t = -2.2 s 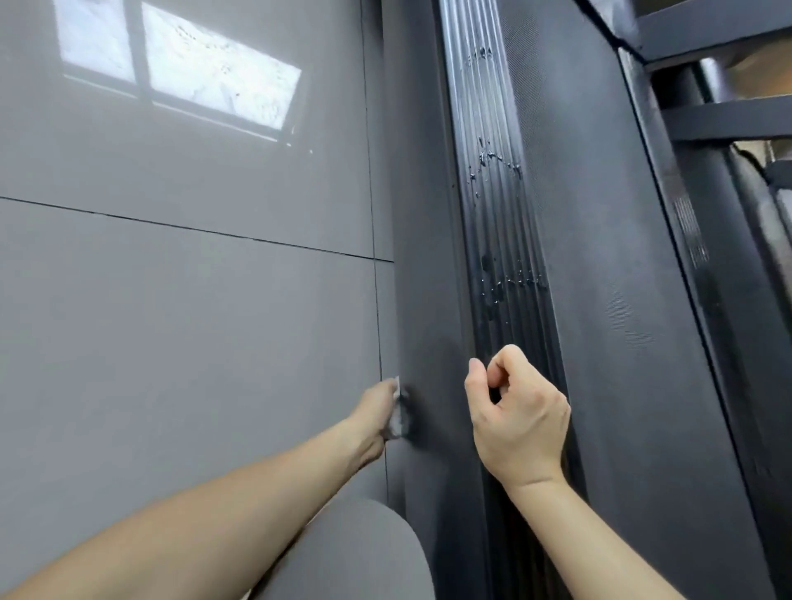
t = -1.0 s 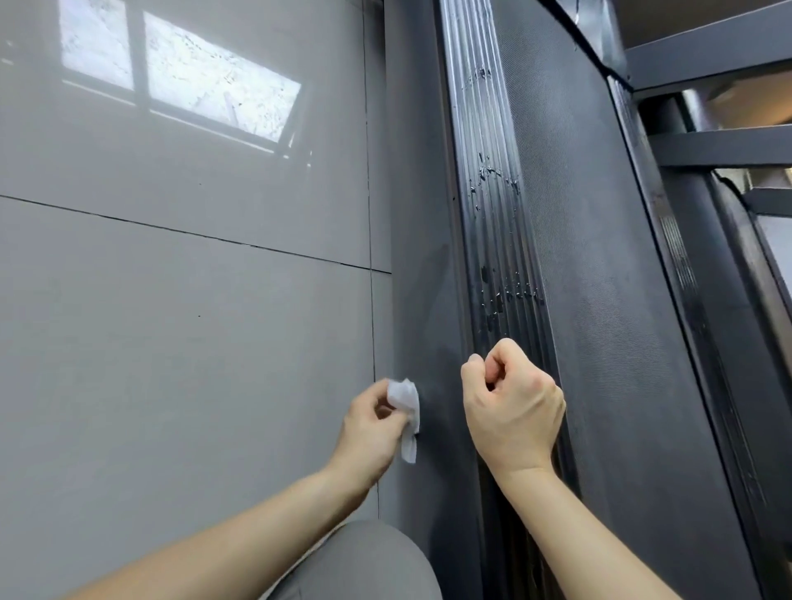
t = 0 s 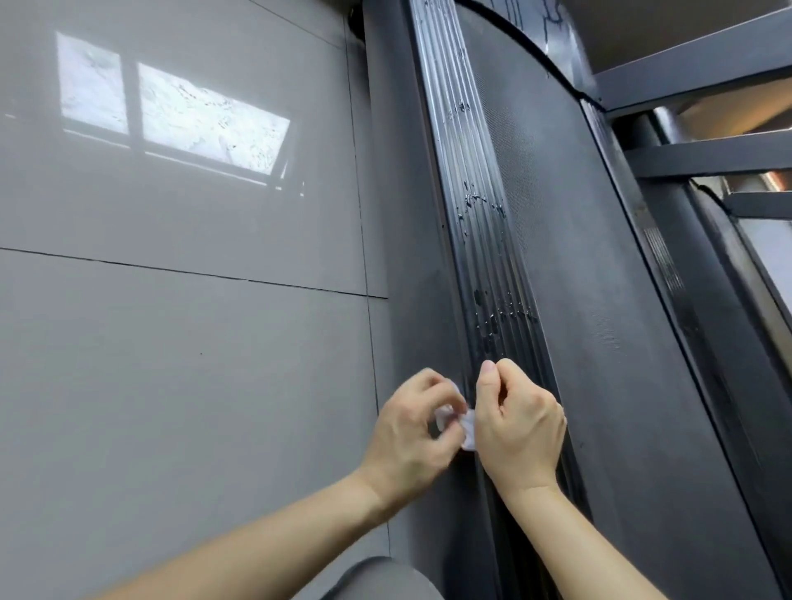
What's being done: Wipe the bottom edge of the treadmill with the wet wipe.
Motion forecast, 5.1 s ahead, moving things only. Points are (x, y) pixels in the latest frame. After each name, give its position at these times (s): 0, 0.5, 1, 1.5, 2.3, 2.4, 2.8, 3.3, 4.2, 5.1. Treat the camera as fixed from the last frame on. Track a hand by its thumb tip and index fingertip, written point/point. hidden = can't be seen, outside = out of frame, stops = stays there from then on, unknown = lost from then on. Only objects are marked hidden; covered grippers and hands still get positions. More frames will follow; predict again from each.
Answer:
white wet wipe: (459, 427) (457, 341) (423, 231) (410, 230) (391, 346) (397, 392) (401, 302) (410, 309) (386, 300) (443, 136)
left hand: (451, 417)/(460, 416) (458, 345)/(461, 350) (421, 236)/(418, 232) (413, 217)/(404, 223) (387, 342)/(391, 343) (395, 392)/(393, 399) (398, 295)/(395, 302) (399, 308)/(402, 301) (389, 307)/(387, 292) (441, 127)/(433, 134)
right hand: (494, 363)/(504, 402) (443, 214)/(451, 219) (453, 207)/(457, 216) (449, 209)/(456, 216) (449, 209)/(456, 218) (450, 208)/(455, 216) (450, 208)/(456, 212) (456, 217)/(451, 214) (451, 215)/(453, 224) (437, 182)/(445, 196)

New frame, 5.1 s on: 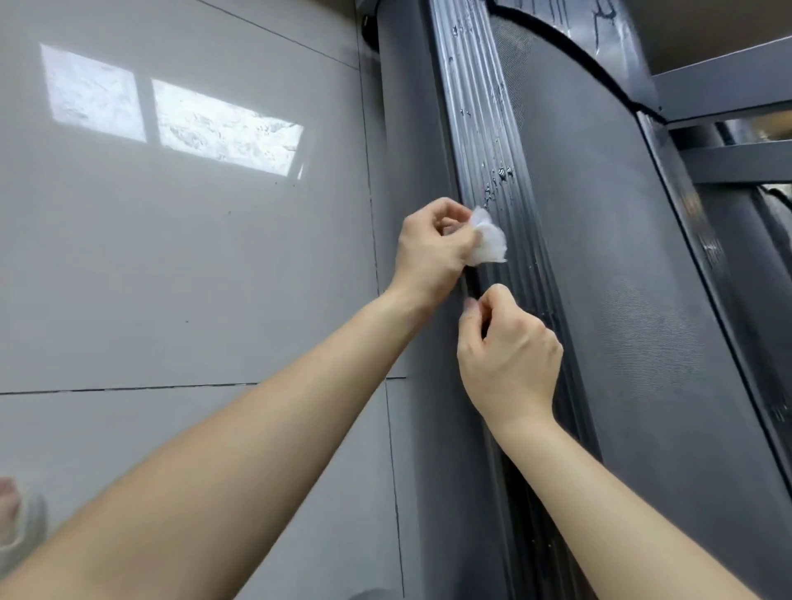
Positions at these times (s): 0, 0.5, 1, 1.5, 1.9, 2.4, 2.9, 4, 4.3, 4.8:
white wet wipe: (483, 239) (454, 308) (454, 349) (450, 333) (431, 284) (417, 252) (407, 240) (519, 266) (553, 404) outside
left hand: (480, 225)/(470, 237) (457, 310)/(456, 310) (466, 355)/(473, 349) (436, 339)/(451, 323) (418, 286)/(428, 286) (414, 251)/(411, 252) (400, 242)/(404, 240) (494, 272)/(504, 281) (517, 408)/(542, 416) outside
right hand: (474, 303)/(485, 325) (478, 297)/(489, 326) (490, 289)/(495, 325) (492, 286)/(492, 324) (495, 287)/(495, 327) (495, 288)/(495, 328) (497, 287)/(498, 327) (514, 442)/(520, 484) (600, 544)/(589, 582) outside

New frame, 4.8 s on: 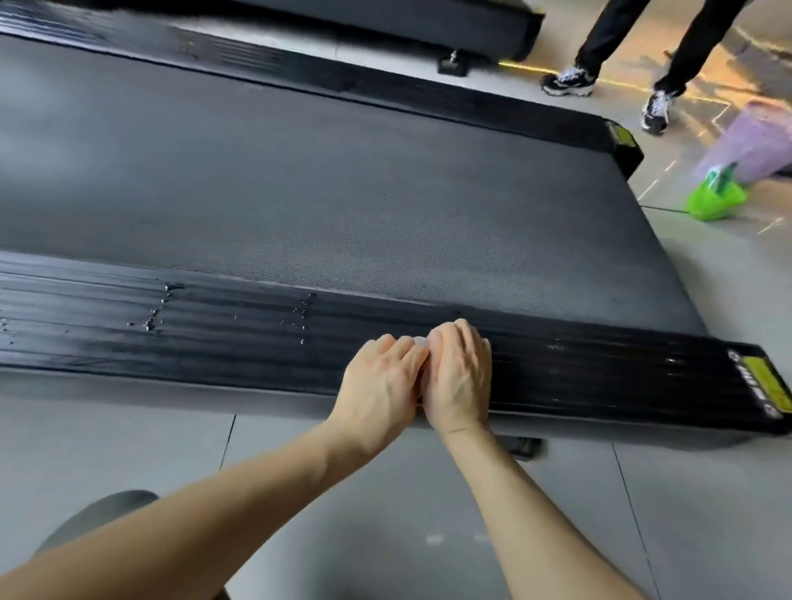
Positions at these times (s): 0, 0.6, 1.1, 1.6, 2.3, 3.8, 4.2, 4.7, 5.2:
white wet wipe: (421, 343) (446, 355) (598, 383) (354, 329) (461, 318) (539, 318) (283, 279) (497, 323) (187, 330)
left hand: (409, 372)/(416, 371) (385, 402)/(374, 349) (307, 428)/(312, 337) (284, 421)/(271, 329) (299, 403)/(285, 314) (310, 383)/(274, 304) (278, 339)/(250, 298) (227, 337)/(196, 329) (171, 358)/(187, 416)
right hand: (436, 338)/(436, 350) (420, 395)/(442, 364) (529, 387)/(597, 381) (308, 385)/(358, 331) (427, 335)/(427, 343) (482, 336)/(530, 324) (271, 321)/(278, 286) (452, 359)/(488, 344) (167, 395)/(194, 330)

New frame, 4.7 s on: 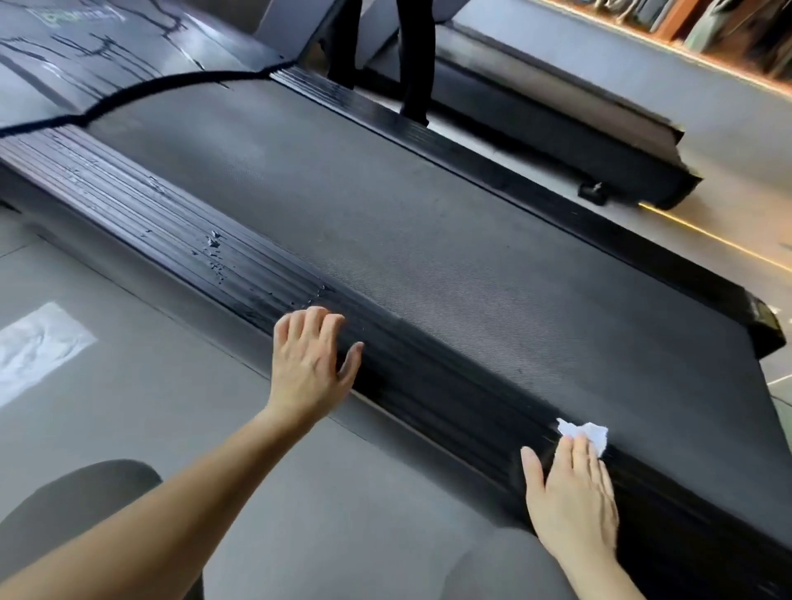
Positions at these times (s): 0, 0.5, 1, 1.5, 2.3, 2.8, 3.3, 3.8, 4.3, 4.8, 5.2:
white wet wipe: (583, 435) (332, 324) (485, 414) (481, 413) (464, 414) (250, 285) (378, 311) (365, 306) (268, 247) (366, 345) (305, 330)
left hand: (355, 341)/(336, 326) (313, 339)/(302, 389) (311, 338)/(296, 388) (306, 341)/(294, 394) (313, 340)/(281, 389) (243, 295)/(240, 342) (243, 296)/(254, 345) (244, 294)/(254, 340) (244, 294)/(255, 339) (241, 294)/(255, 337) (229, 312)/(233, 331)
right hand: (529, 448)/(563, 452) (302, 365)/(332, 326) (413, 442)/(474, 429) (452, 458)/(481, 422) (478, 442)/(452, 411) (255, 311)/(248, 289) (373, 342)/(369, 330) (359, 332)/(356, 320) (265, 267)/(265, 258) (361, 375)/(360, 363) (319, 358)/(305, 335)

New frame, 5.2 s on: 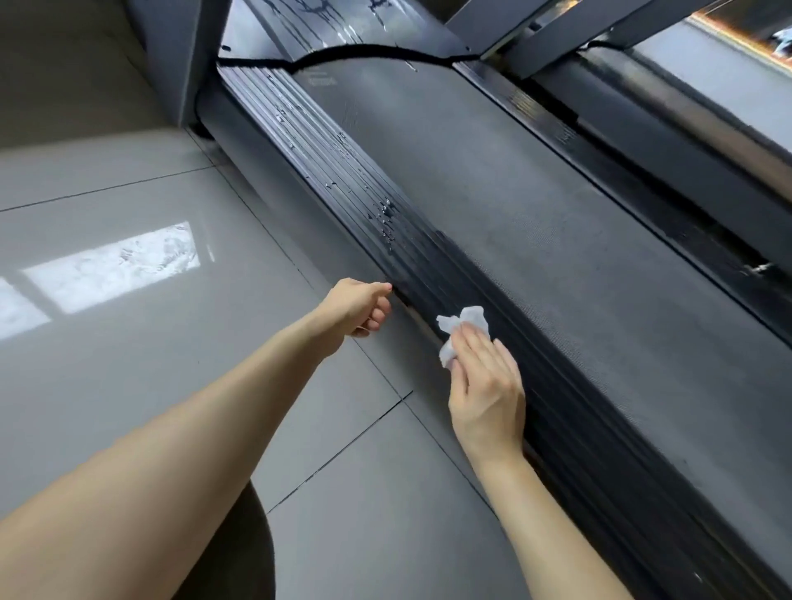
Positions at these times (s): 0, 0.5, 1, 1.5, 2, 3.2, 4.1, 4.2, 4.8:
white wet wipe: (462, 330) (446, 342) (384, 291) (396, 303) (408, 317) (358, 262) (288, 214) (292, 225) (291, 237)
left hand: (390, 286)/(389, 307) (456, 348)/(457, 356) (374, 289)/(376, 287) (395, 311)/(402, 307) (401, 313)/(411, 319) (360, 264)/(357, 261) (290, 211)/(284, 211) (294, 225)/(288, 224) (299, 239)/(285, 232)
right hand: (467, 365)/(460, 336) (451, 346)/(446, 346) (471, 340)/(479, 353) (482, 340)/(481, 353) (478, 341)/(480, 355) (380, 234)/(392, 255) (353, 221)/(367, 237) (355, 221)/(370, 239) (357, 223)/(373, 241)

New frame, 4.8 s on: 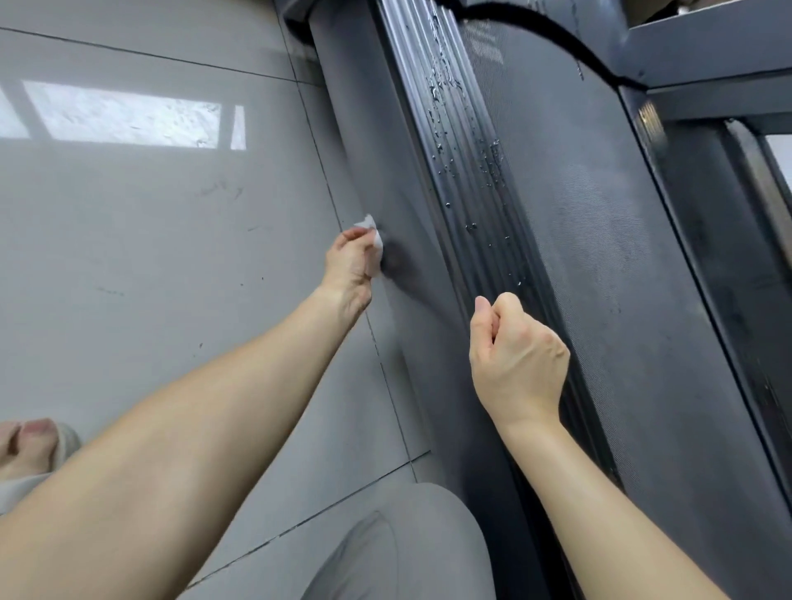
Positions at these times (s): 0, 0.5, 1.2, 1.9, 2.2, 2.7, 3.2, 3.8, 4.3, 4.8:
white wet wipe: (372, 241) (389, 314) (357, 176) (360, 127) (408, 253) (431, 236) (403, 153) (373, 53) (405, 186) (371, 155)
left hand: (380, 247)/(367, 233) (386, 305)/(386, 306) (358, 187)/(358, 172) (367, 117)/(361, 122) (414, 255)/(409, 263) (426, 248)/(428, 247) (403, 153)/(406, 155) (372, 61)/(378, 52) (404, 192)/(405, 196) (373, 158)/(373, 157)
right hand: (488, 300)/(500, 335) (489, 302)/(500, 336) (491, 300)/(501, 335) (453, 244)/(473, 267) (456, 236)/(473, 263) (465, 227)/(472, 260) (466, 226)/(471, 265) (442, 157)/(448, 193) stops

